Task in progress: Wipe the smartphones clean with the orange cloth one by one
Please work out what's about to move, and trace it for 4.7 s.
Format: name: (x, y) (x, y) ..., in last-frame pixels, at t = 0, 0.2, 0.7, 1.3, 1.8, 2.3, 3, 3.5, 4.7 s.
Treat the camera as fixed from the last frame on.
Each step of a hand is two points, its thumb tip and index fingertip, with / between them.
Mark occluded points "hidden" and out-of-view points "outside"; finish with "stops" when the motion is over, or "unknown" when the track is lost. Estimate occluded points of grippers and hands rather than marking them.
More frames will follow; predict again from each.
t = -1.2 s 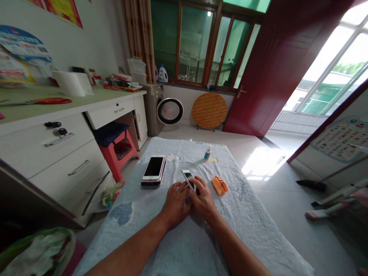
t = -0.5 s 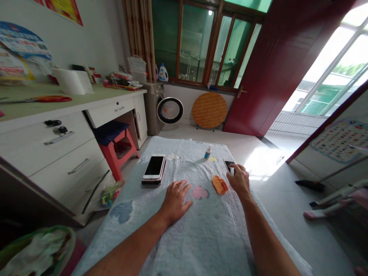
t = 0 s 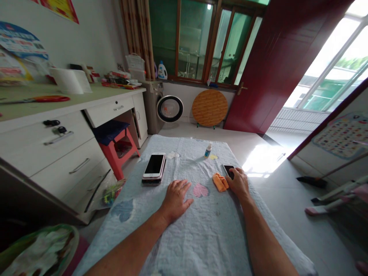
orange cloth: (220, 182) (220, 182) (220, 182) (220, 182) (215, 178) (202, 183) stops
left hand: (191, 200)/(192, 185) (191, 200)/(192, 185) (191, 200)/(192, 185) (192, 200)/(192, 186) (191, 200)/(192, 186) (188, 192)/(192, 183) (163, 172)/(151, 161) (159, 170)/(151, 160) (156, 172)/(155, 166)
right hand: (227, 175)/(229, 170) (226, 176)/(228, 171) (225, 176)/(228, 171) (227, 171)/(227, 168) (215, 179)/(215, 176) (203, 183)/(200, 181) (200, 187)/(200, 188) stops

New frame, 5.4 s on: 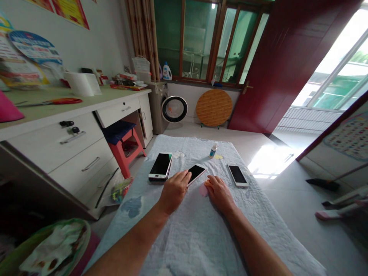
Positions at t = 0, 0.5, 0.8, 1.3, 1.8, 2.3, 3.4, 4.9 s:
white smartphone: (193, 175) (197, 187) (200, 190) stops
orange cloth: (208, 183) (210, 182) (210, 181) (205, 184) (198, 172) (204, 173) (197, 174) (206, 171)
left hand: (183, 183)/(193, 173) (195, 193)/(197, 189) (205, 210)/(200, 197) (206, 207)/(198, 195) (205, 204)/(198, 194) (206, 204)/(199, 191) (206, 204)/(200, 190) (205, 206)/(203, 192)
right hand: (208, 184)/(205, 181) (211, 182)/(208, 182) (211, 181)/(207, 181) (207, 183)/(203, 186) (199, 172)/(197, 175) (205, 173)/(203, 174) (196, 173)/(195, 175) (208, 172)/(205, 174)

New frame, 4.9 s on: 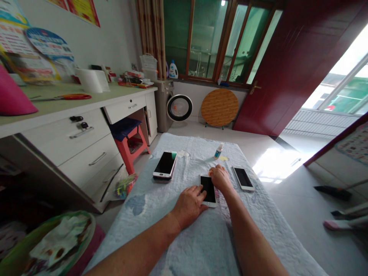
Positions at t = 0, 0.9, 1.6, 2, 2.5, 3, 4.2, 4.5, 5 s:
orange cloth: (210, 172) (214, 178) (212, 196) (209, 182) (198, 173) (197, 181) (202, 171) (213, 174) (211, 187)
right hand: (212, 173)/(209, 175) (214, 177)/(213, 182) (214, 196)/(212, 203) (210, 180)/(208, 182) (199, 172)/(197, 174) (198, 182)/(197, 184) (203, 171)/(201, 173) (213, 174)/(212, 176) (212, 187)/(209, 190)

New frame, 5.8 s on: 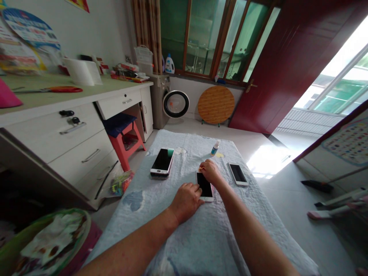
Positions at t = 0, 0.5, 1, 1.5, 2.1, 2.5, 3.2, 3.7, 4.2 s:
orange cloth: (201, 169) (202, 172) (203, 175) (207, 195) (210, 199) (212, 201) (207, 168) (198, 168) (212, 182)
left hand: (206, 202)/(201, 196) (206, 200)/(198, 177) (205, 202)/(202, 184) stops
right hand: (202, 169)/(200, 170) (202, 194)/(199, 197) (203, 174)/(201, 175) (205, 193)/(203, 197) (200, 197)/(198, 201) (214, 200)/(210, 204) (207, 168)/(206, 170) (199, 167)/(198, 169) (213, 181)/(212, 186)

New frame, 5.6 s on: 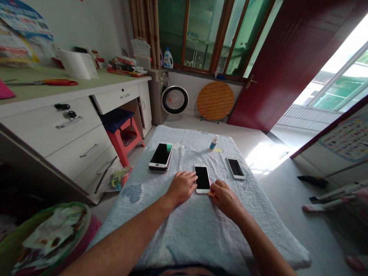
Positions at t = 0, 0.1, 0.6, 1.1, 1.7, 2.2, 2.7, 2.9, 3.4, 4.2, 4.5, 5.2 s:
orange cloth: (212, 194) (215, 190) (205, 174) (196, 161) (208, 170) (209, 195) (200, 169) (195, 162) (206, 164) (204, 177) (198, 162) (207, 165)
left hand: (196, 186)/(199, 179) (198, 189)/(199, 179) (203, 195)/(200, 179) stops
right hand: (213, 193)/(211, 195) (215, 191)/(213, 194) (204, 172)/(203, 175) (196, 161)/(196, 164) (209, 169)/(208, 173) (210, 192)/(209, 197) (201, 167)/(200, 170) (196, 161)/(195, 164) (206, 162)/(205, 165) (204, 176)/(202, 180) (199, 162)/(197, 164) (208, 165)/(207, 168)

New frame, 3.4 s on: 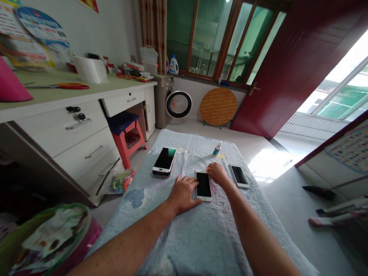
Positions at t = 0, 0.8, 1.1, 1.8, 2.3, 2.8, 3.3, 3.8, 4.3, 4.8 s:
orange cloth: (209, 170) (207, 184) (201, 167) (210, 171) (213, 195) (204, 183) (196, 169) (199, 179) (203, 190) (208, 203)
left hand: (204, 202)/(201, 184) (203, 202)/(201, 185) (202, 202)/(201, 184) (203, 201)/(201, 184) (202, 201)/(201, 185) (203, 202)/(201, 185) (204, 202)/(201, 184) (201, 200)/(196, 168) (200, 201)/(203, 181) (193, 200)/(204, 185)
right hand: (209, 168)/(207, 171) (207, 183)/(205, 187) (202, 167)/(200, 169) (211, 171)/(209, 174) (215, 196)/(213, 200) (204, 181)/(203, 185) (195, 169)/(195, 173) (194, 183)/(194, 187) (196, 197)/(195, 202) (209, 202)/(205, 207)

